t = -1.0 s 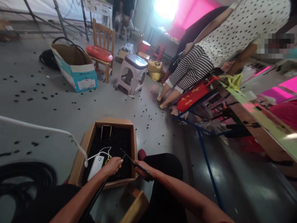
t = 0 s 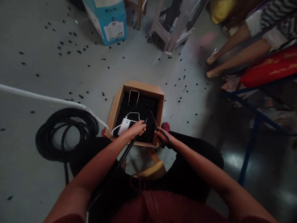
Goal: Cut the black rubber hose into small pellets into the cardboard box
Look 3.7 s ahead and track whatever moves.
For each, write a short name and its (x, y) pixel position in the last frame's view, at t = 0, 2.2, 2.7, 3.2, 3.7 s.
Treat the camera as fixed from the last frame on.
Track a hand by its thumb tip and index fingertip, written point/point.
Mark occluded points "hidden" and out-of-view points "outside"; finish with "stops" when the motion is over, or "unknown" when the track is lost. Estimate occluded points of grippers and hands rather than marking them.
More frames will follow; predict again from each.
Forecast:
large black scissors: (159, 129) (157, 135) (156, 134) (156, 134) (157, 129)
left hand: (145, 126)/(147, 125) (149, 130)/(149, 132) (149, 131)/(149, 134) (147, 127)/(147, 127) (145, 117)/(147, 117)

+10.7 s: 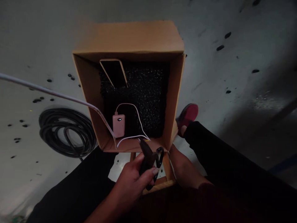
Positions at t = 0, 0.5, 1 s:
large black scissors: (150, 159) (151, 180) (149, 189)
left hand: (157, 166)/(157, 169) (159, 183)/(155, 184) (157, 191)/(150, 188)

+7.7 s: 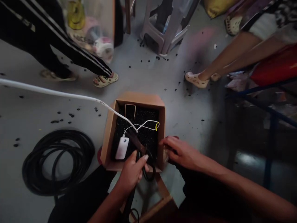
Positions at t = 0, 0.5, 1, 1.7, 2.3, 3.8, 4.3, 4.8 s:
large black scissors: (143, 152) (147, 165) (154, 156) (164, 143) (163, 151) (169, 145) (169, 144) (163, 148)
black rubber hose: (130, 198) outside outside (116, 193) (119, 193) (133, 186) (132, 190) (118, 188)
left hand: (148, 155)/(145, 159) (152, 176)/(151, 175) (165, 199)/(167, 200) (139, 143)/(142, 136) (148, 143)/(149, 149) (156, 157)/(155, 145) (157, 158)/(158, 156) (143, 145)/(147, 145)
right hand: (166, 149)/(159, 146) (155, 176)/(151, 160) unknown

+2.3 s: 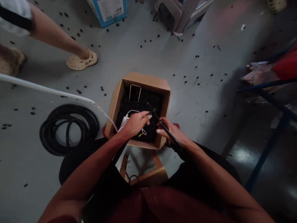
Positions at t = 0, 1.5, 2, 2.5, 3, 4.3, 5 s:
large black scissors: (162, 126) (169, 122) (169, 120) (163, 124) (161, 128) (165, 126) (161, 130)
black rubber hose: (121, 151) (132, 150) (131, 153) (120, 148) (119, 150) (123, 147) (124, 148)
left hand: (150, 116)/(150, 122) (155, 130)/(156, 122) (157, 132)/(158, 131) (145, 117)/(148, 120) (146, 120)/(148, 118) (145, 121)/(148, 120) (148, 125)/(152, 122)
right hand: (156, 131)/(157, 122) (162, 123)/(163, 119) (161, 124)/(164, 117) (157, 128)/(158, 124) (154, 134)/(154, 127) (160, 129)/(159, 126) (155, 136)/(155, 130)

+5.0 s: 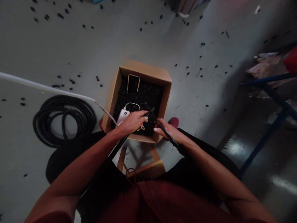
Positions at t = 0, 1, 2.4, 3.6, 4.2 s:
large black scissors: (160, 125) hidden (163, 122) (165, 118) (161, 122)
black rubber hose: (121, 143) (118, 149) (120, 144) stops
left hand: (146, 119)/(151, 116) (144, 124)/(144, 124) (146, 116)/(150, 113) (144, 114)/(147, 111) (146, 117)/(150, 113)

